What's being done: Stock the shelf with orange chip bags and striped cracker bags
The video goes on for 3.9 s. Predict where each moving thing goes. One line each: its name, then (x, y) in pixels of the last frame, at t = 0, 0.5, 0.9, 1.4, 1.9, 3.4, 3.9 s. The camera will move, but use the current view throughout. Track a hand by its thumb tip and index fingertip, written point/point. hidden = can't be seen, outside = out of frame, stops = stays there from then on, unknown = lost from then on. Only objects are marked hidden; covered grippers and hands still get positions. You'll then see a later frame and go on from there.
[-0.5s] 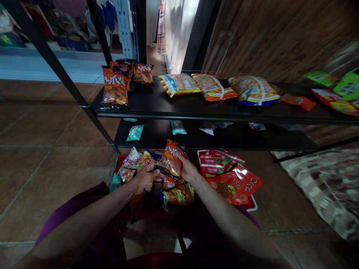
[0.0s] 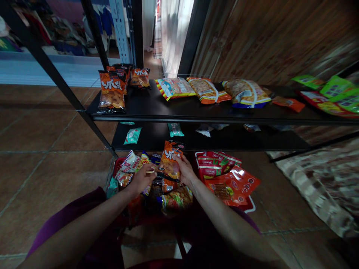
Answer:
orange chip bag with black ends: (171, 160) (157, 156) (150, 154) (151, 158) (148, 159) (152, 158) (154, 159)
left hand: (157, 173)/(155, 167) (159, 164)/(154, 152) (150, 160)/(154, 158) (138, 144)/(145, 146) (132, 146)/(135, 143) (137, 151)/(134, 149) (134, 147)/(137, 149)
right hand: (173, 154)/(174, 153) (170, 163)/(163, 155) (165, 165)/(162, 163) (164, 170)/(164, 163) (164, 168)/(166, 164) (173, 166)/(170, 154) (167, 170)/(163, 161)

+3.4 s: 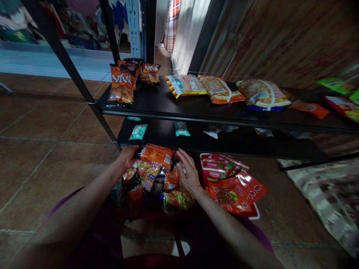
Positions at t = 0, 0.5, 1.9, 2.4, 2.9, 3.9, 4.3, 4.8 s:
orange chip bag with black ends: (157, 155) (160, 156) (151, 170) (162, 144) (159, 66) (152, 76) stops
left hand: (142, 147)/(140, 145) (140, 143)/(142, 145) (145, 144)/(144, 149) (150, 147)/(148, 138) (154, 89)/(151, 75) (152, 98)/(149, 84) (152, 98)/(149, 84) (154, 93)/(152, 80)
right hand: (178, 165)/(176, 153) (171, 169)/(169, 159) (164, 177)/(158, 175) (175, 158)/(167, 156) (165, 80)/(163, 81) (157, 87)/(156, 87) (156, 91)/(158, 80) (156, 76)/(160, 71)

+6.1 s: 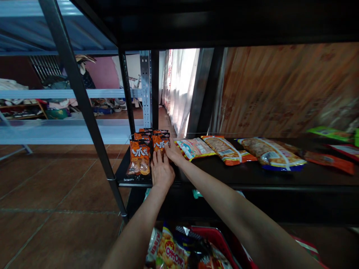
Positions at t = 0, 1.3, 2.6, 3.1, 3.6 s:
left hand: (167, 166)/(165, 153) (167, 165)/(164, 153) (165, 142)/(156, 139) stops

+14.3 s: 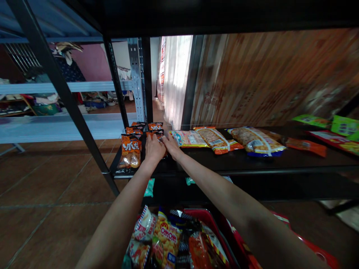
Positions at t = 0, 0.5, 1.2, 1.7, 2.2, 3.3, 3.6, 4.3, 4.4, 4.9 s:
orange chip bag with black ends: (200, 250) outside (197, 260) (200, 260) (198, 237) (197, 246) outside (168, 233) (167, 230) (168, 224)
left hand: (160, 143)/(156, 136) (159, 260)/(164, 252) outside outside/(181, 266) (180, 239)/(187, 238) (184, 262)/(181, 240) (177, 228)/(179, 227) unknown
right hand: (163, 136)/(166, 133) (194, 245)/(187, 235) (189, 239)/(194, 221) (195, 235)/(192, 220) (204, 222)/(196, 206) (202, 214)/(199, 209) (193, 222)/(189, 218) (188, 244)/(179, 224) (186, 245)/(179, 224) (185, 241)/(184, 234)

